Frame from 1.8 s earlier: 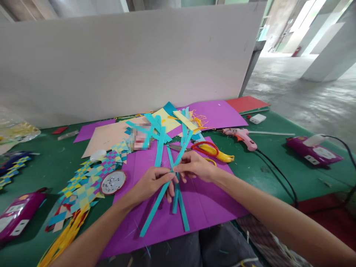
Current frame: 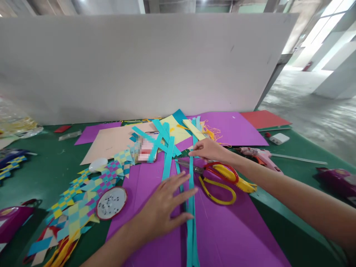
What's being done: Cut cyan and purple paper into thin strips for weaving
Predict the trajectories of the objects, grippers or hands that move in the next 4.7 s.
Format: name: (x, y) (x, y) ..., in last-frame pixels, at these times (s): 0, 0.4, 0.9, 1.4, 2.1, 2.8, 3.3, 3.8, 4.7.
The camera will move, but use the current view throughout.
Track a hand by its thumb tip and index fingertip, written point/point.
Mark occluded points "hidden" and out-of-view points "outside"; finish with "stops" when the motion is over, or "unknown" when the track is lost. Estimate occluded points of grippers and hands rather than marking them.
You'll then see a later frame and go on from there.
wide purple paper strip: hidden hidden (188, 126) (183, 113) (180, 114) (167, 176) (172, 188) (164, 190) (145, 170)
wider cyan paper strip: (168, 160) (168, 160) (168, 160) (168, 160) (143, 160) (146, 192) stops
pale yellow paper strip: (194, 130) (194, 130) (188, 117) (189, 104) (195, 121) stops
left hand: (188, 212)/(195, 189) (190, 218)/(195, 199) (190, 220)/(195, 199) (191, 219)/(196, 196) (165, 180)/(164, 166) (165, 175)/(168, 190) (179, 206)/(183, 176) (183, 220)/(186, 184) (176, 191)/(171, 177)
right hand: (190, 152)/(197, 154) (188, 146)/(184, 143) (195, 118)/(194, 119) (203, 105)/(200, 106) (186, 119)/(185, 119) (191, 183)/(188, 186) (194, 196)/(199, 199) (192, 198)/(199, 201) (183, 199)/(178, 187)

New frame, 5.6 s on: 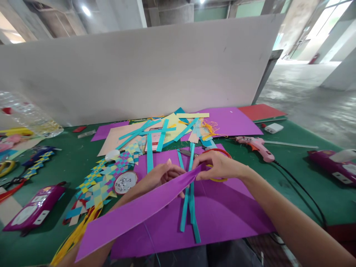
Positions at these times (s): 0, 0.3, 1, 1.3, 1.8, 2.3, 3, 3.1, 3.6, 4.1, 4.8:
wide purple paper strip: (142, 208) (166, 204) (174, 208) (175, 207) (175, 209) (174, 209) (173, 210) (173, 210) (169, 210) (169, 211) (178, 203)
left hand: (177, 164)/(187, 177) (185, 177)/(186, 184) (190, 178)/(188, 184) (190, 177)/(189, 185) (191, 178)/(191, 182) (190, 178)/(190, 184) (191, 176)/(190, 185) (191, 176)/(190, 185) (189, 174)/(191, 185) (188, 174)/(190, 185) (191, 176)/(194, 186)
right hand: (197, 179)/(195, 174) (192, 170)/(185, 160) (182, 166)/(183, 168) (187, 157)/(190, 165) (186, 158)/(191, 166) (186, 158)/(194, 167) (186, 158)/(193, 169) (186, 158)/(193, 169) (187, 157)/(193, 169) (185, 161)/(191, 171) (187, 161)/(198, 169)

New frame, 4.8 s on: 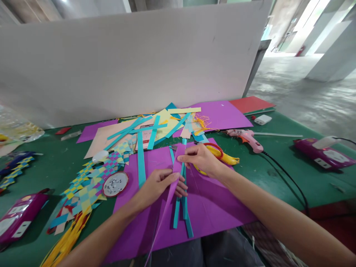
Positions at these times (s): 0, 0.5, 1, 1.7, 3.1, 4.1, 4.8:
wide purple paper strip: (168, 202) (168, 200) (173, 195) (173, 188) (175, 180) (176, 168) (179, 157)
left hand: (181, 173)/(185, 183) (180, 171)/(183, 179) (182, 175)/(185, 181) (183, 175)/(185, 181) (181, 174)/(187, 179) (181, 174)/(184, 176) (179, 174)/(178, 177)
right hand: (177, 158)/(189, 166) (174, 165)/(185, 169) (177, 159)/(184, 164) (174, 166)/(180, 168) (177, 158)/(184, 162) (175, 163)/(181, 164) (173, 165)/(178, 167)

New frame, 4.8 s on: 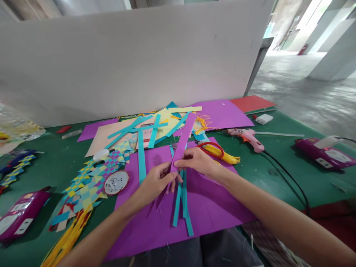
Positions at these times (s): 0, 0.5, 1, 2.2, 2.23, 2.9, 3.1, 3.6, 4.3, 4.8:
wide purple paper strip: (179, 156) (179, 157) (180, 156) (186, 149) (186, 149) (185, 147) (189, 142) (190, 135) (191, 138) (192, 132)
left hand: (180, 173)/(179, 176) (183, 173)/(182, 175) (182, 173)/(180, 174) (183, 172)/(185, 180) (182, 172)/(185, 181) (181, 170)/(183, 178) (181, 172)/(184, 182) (182, 173)/(185, 181) (182, 174)/(186, 182) (183, 174)/(182, 184)
right hand: (174, 164)/(178, 166) (174, 162)/(180, 166) (174, 162)/(182, 165) (177, 161)/(184, 166) (177, 161)/(184, 165) (176, 166)/(183, 168) (178, 162)/(187, 166) (177, 167)/(181, 169) (177, 164)/(180, 167) (178, 170)/(180, 171)

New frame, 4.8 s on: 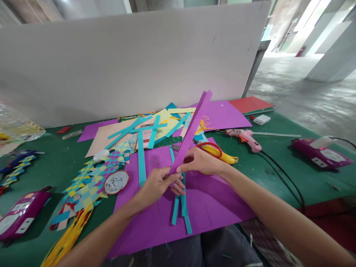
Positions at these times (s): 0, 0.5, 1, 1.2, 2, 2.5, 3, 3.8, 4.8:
wide purple paper strip: (191, 133) (194, 131) (189, 139) (189, 141) (182, 150) (178, 157) (170, 176) (166, 198) (147, 173)
thin cyan paper strip: (184, 182) (184, 182) (184, 182) (184, 182) (184, 182) (184, 182) (184, 182) (184, 182) (157, 181)
thin cyan paper strip: (179, 183) (179, 183) (179, 183) (179, 183) (179, 183) (179, 183) (179, 183) (179, 183) (153, 179)
left hand: (182, 173)/(181, 183) (180, 170)/(182, 176) (179, 172)/(177, 179) (179, 172)/(177, 179) (177, 170)/(180, 177) (178, 171)/(178, 179) (179, 173)/(179, 181) (181, 180)/(178, 190) (152, 150)/(155, 155)
right hand: (177, 170)/(180, 171) (176, 163)/(185, 166) (177, 165)/(181, 168) (178, 162)/(184, 167) (177, 162)/(183, 165) (180, 156)/(189, 159) (179, 154)/(188, 158) (199, 134)/(208, 137) (168, 172)/(163, 172)

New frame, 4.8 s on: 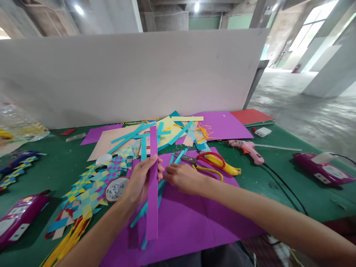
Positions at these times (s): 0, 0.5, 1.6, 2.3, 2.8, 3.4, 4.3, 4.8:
wide purple paper strip: (153, 180) (157, 170) (163, 161) (152, 158) (127, 148) (184, 135) (194, 152) (182, 171)
thin cyan paper strip: (161, 189) (168, 163) (155, 173) stops
thin cyan paper strip: (157, 187) hidden (150, 177) stops
left hand: (159, 158)/(161, 162) (160, 157)/(163, 159) (174, 168)/(174, 171) (160, 159)/(160, 161) (143, 149)/(140, 152) (179, 176)/(175, 184) (180, 186)/(173, 194) (178, 185)/(171, 191)
right hand: (171, 180)/(167, 180) (170, 158)/(170, 169) (178, 172)/(177, 174) (177, 182)/(179, 183) (183, 181)/(186, 183) (181, 167)/(185, 170) (188, 175)/(192, 179) (187, 179)/(192, 182)

